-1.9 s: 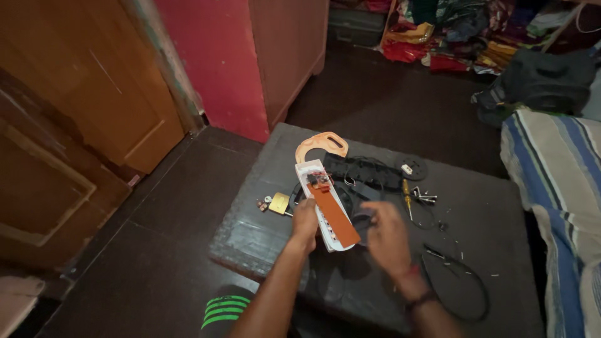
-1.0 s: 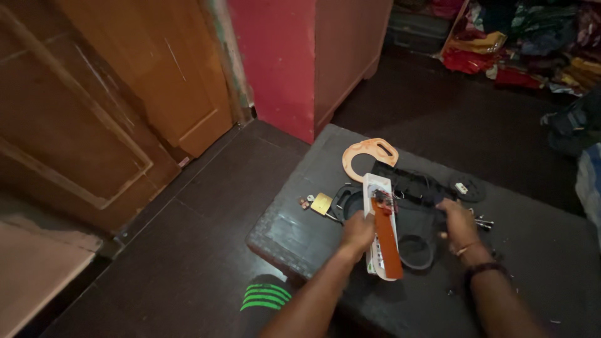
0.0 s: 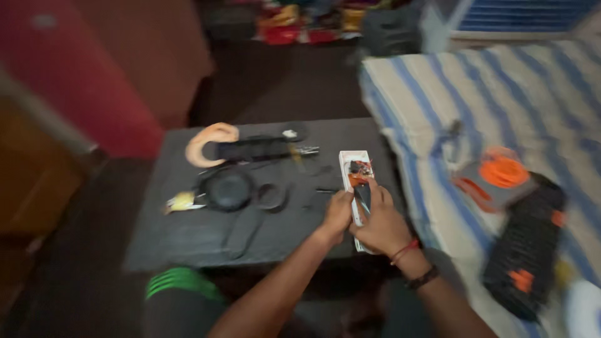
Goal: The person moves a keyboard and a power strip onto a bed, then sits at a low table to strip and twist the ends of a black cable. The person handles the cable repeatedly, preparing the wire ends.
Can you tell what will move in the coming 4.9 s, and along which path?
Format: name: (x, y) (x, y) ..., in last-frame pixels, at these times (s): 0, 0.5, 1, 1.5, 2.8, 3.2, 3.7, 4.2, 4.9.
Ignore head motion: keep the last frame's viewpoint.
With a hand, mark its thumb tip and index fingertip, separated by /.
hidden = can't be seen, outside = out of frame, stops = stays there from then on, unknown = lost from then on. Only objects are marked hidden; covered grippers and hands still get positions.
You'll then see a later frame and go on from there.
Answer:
opened white power strip with orange board: (360, 199) outside outside outside hidden hidden hidden hidden hidden
black neckband earphone cable: (327, 193) (327, 193) (327, 193) (327, 193) (327, 193) (327, 193) (327, 193) (347, 208) (343, 212)
flat dark rectangular piece: (362, 196) outside outside outside hidden hidden hidden hidden hidden
small black plastic casing cover: hidden (293, 210) (293, 210) (293, 210) (289, 191) (297, 196) (339, 226) (370, 206) (372, 211)
left hand: (350, 192)/(359, 202) outside/(537, 326) outside (419, 269)/(423, 247) (246, 214)/(237, 205) (249, 215)/(240, 200) (282, 225)/(285, 206) (316, 208)/(316, 195) (316, 197)/(313, 193)
right hand: (352, 221)/(371, 177) outside outside (478, 298)/(522, 263) (286, 191)/(283, 186) (299, 200)/(294, 198) (338, 232)/(328, 226) (366, 205)/(363, 205) (369, 215)/(375, 216)

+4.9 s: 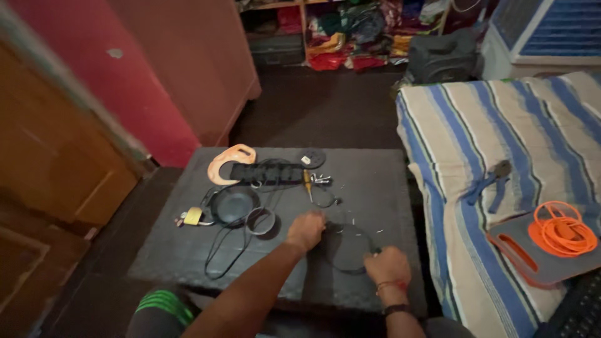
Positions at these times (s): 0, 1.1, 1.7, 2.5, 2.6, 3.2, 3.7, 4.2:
black neckband earphone cable: (347, 247) (291, 226) (295, 242) (308, 238) (307, 237) (294, 232) stops
small black plastic casing cover: (377, 252) (285, 251) (291, 258) (309, 261) (312, 259) (324, 250) (294, 271) (309, 266)
left hand: (322, 227)/(320, 222) (277, 277)/(277, 260) (277, 263)/(275, 263) (286, 267)/(289, 261) (287, 266)/(290, 259) (277, 258)/(282, 255) (280, 260)/(281, 255) (282, 265)/(284, 252)
right hand: (370, 256)/(379, 258) (287, 254)/(287, 252) (290, 264)/(289, 265) (312, 263)/(306, 266) (301, 262)/(303, 266) (311, 249)/(321, 245) (279, 267)/(284, 264) (288, 266)/(291, 263)

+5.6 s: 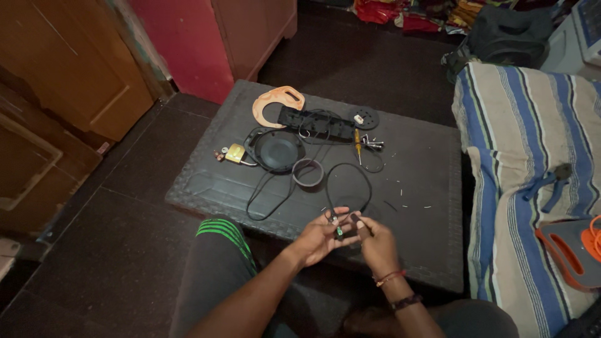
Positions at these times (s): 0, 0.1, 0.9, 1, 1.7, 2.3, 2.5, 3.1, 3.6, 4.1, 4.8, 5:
black neckband earphone cable: (347, 196) (347, 193) (334, 205) (330, 209) (332, 206) (354, 205) (357, 205) (349, 205) (347, 203) (353, 197) (355, 197) (360, 201)
small black plastic casing cover: (356, 220) (357, 221) (364, 231) (362, 232) (363, 228) (344, 235) (351, 223) (347, 224) (347, 226) stops
left hand: (337, 218)/(347, 211) (339, 218)/(349, 210) (343, 228)/(345, 222) (342, 227)/(344, 220) (341, 221)/(344, 217) (336, 227)/(331, 216) (342, 229)/(340, 218) (341, 225)/(340, 216) (340, 222)/(342, 213) (339, 224)/(342, 214) (342, 226)/(344, 215) (344, 228)/(345, 217)
right hand: (358, 224)/(356, 218) (358, 223)/(352, 225) (357, 231)/(363, 225) (356, 230)/(359, 222) (352, 228)/(348, 229) (352, 230)/(338, 234) (357, 230)/(350, 217) (351, 235)/(350, 222) stops

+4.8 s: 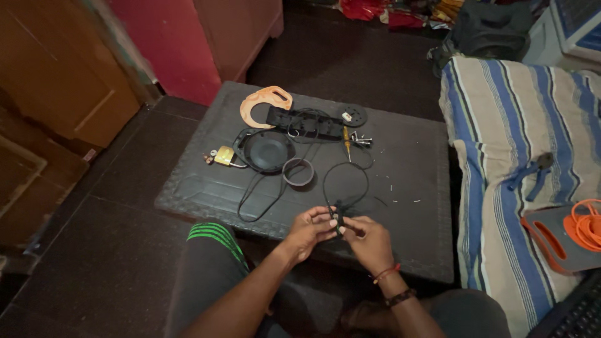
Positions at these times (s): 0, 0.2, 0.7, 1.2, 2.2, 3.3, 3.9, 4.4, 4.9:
black neckband earphone cable: (345, 192) (350, 196) (350, 194) (350, 193) (352, 193) (337, 201) (337, 196) (334, 207) (331, 213)
small black plastic casing cover: (340, 222) (341, 225) (354, 219) (358, 211) (351, 219) (364, 226) (357, 231) stops
right hand: (343, 228)/(343, 220) (344, 228)/(342, 220) (359, 222)/(350, 220) (358, 218)/(351, 213) (354, 225)/(351, 208) (352, 225)/(354, 225) (342, 227)/(348, 223) (345, 227)/(350, 228) (344, 229)/(352, 226)

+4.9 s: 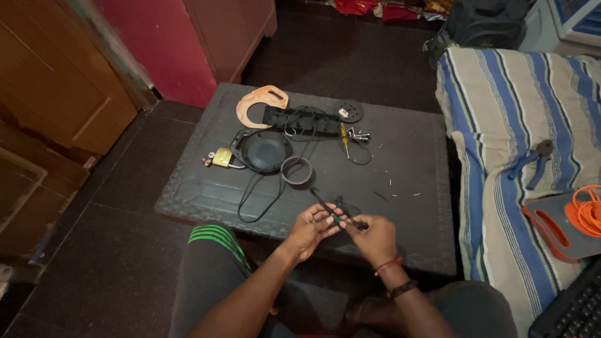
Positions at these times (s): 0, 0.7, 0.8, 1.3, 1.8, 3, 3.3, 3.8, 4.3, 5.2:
black neckband earphone cable: (331, 207) (333, 204) (335, 205) (323, 205) (324, 205) (330, 203) (330, 203) (326, 210) (334, 192) (341, 196)
small black plastic casing cover: (360, 224) (361, 221) (362, 223) (356, 226) (358, 226) (353, 224) (358, 226) (359, 226) (353, 213) (337, 219)
right hand: (344, 223)/(352, 220) (344, 222)/(354, 222) (343, 220)/(355, 221) (337, 228)/(348, 223) (341, 224)/(345, 227) (340, 227)/(344, 237) (339, 228)/(341, 233) (341, 228)/(343, 234) (350, 223)/(347, 206) (341, 228)/(345, 217)

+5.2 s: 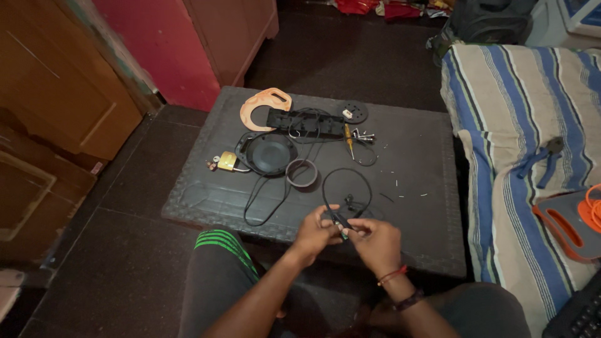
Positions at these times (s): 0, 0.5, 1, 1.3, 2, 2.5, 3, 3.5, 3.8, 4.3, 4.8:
black neckband earphone cable: (346, 198) (338, 199) (333, 207) (331, 207) (324, 207) (323, 215) (322, 217) (322, 213) (327, 208) (352, 193) (352, 194)

